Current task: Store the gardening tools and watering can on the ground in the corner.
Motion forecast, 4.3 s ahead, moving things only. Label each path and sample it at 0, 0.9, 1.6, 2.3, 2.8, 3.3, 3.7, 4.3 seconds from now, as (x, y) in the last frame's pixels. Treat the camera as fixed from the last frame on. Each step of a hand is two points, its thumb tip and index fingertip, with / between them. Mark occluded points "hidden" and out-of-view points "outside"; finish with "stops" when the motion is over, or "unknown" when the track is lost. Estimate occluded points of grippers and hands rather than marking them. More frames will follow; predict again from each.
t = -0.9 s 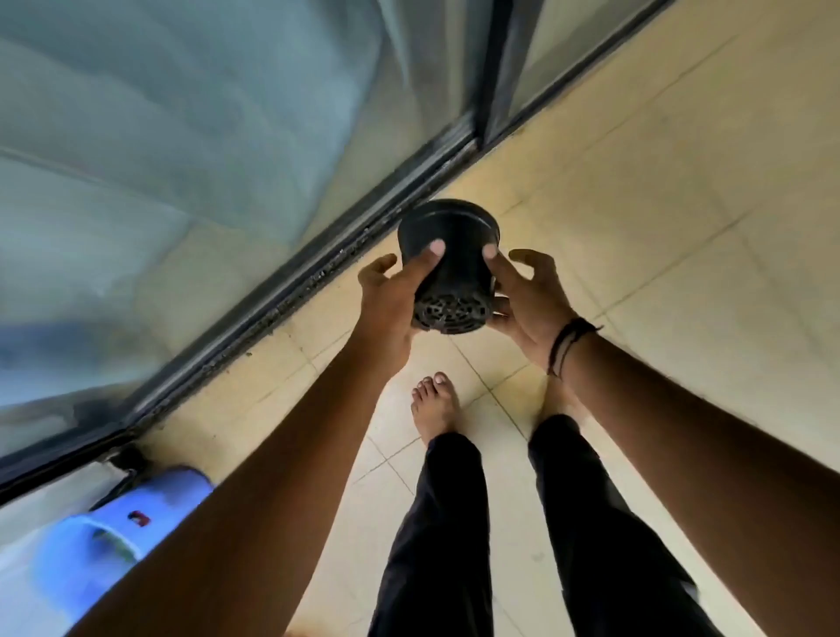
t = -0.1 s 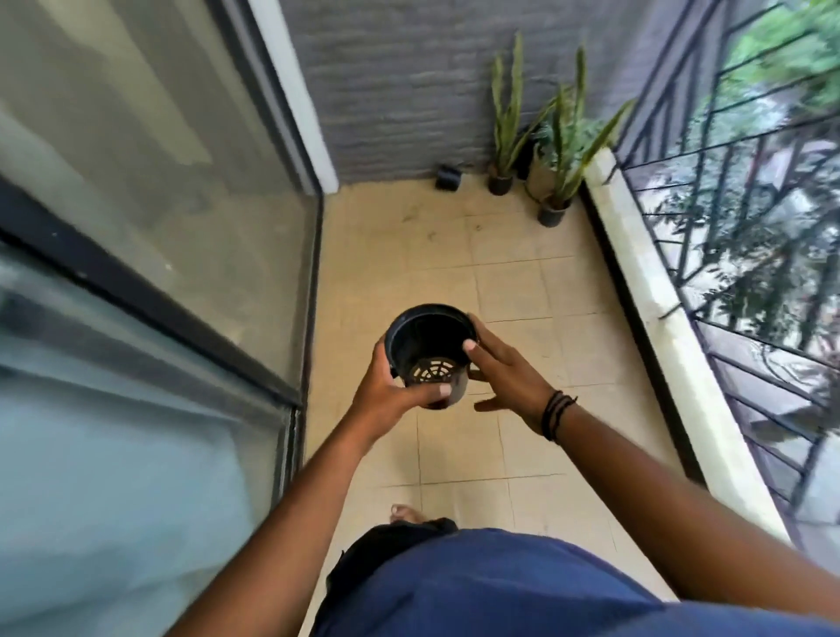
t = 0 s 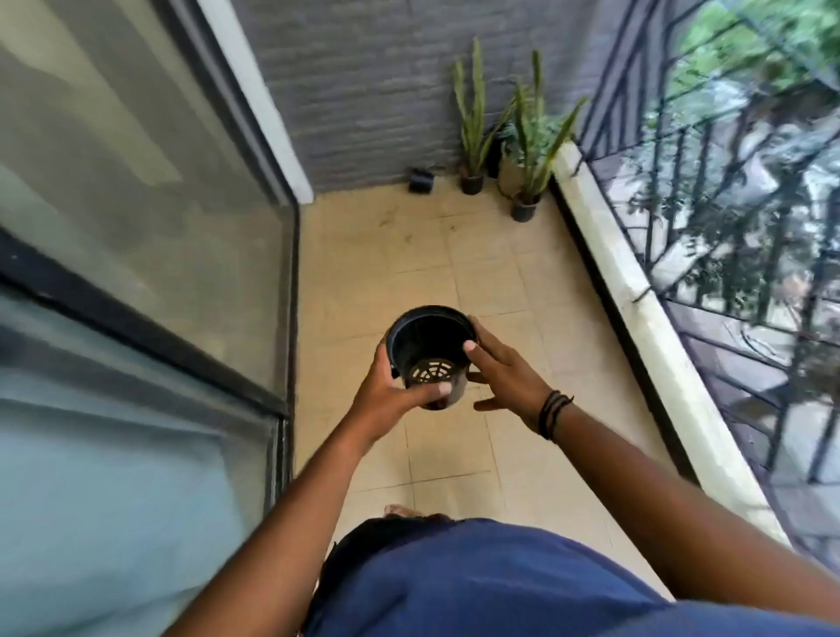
small black plastic pot: (432, 355) outside (680, 511) (674, 489) stops
left hand: (460, 392)/(422, 336) outside (671, 505)/(676, 495) (664, 463)/(665, 452) (637, 324)/(627, 320) (477, 205)/(473, 203) (416, 125)/(415, 124) (397, 96)/(398, 96)
right hand: (478, 343)/(480, 316) outside (688, 522)/(704, 519) (682, 494)/(691, 503) (718, 333)/(711, 336) (579, 222)/(568, 229) (526, 137)/(518, 145) (423, 90)/(424, 92)

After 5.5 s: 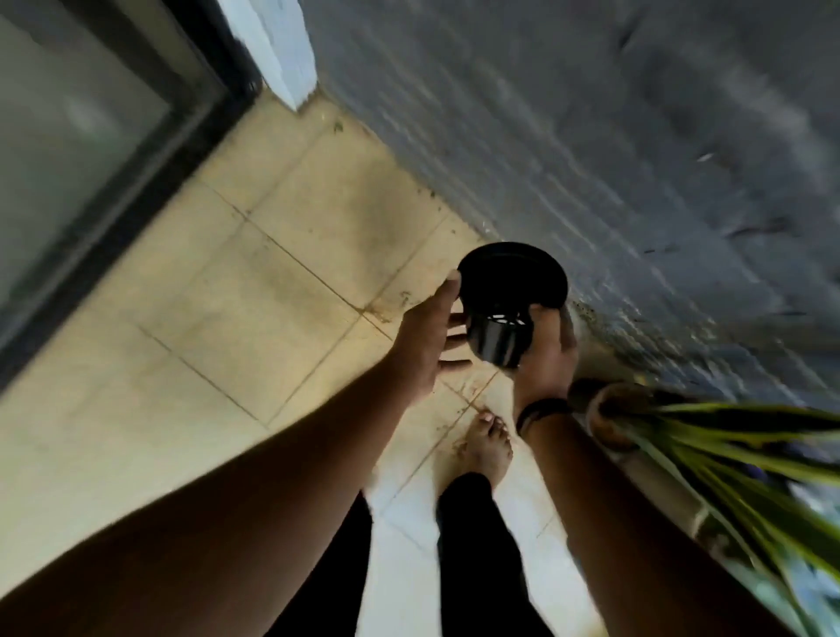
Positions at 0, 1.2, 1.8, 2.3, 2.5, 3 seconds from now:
black plastic pot: (509, 299) hidden hidden hidden outside outside

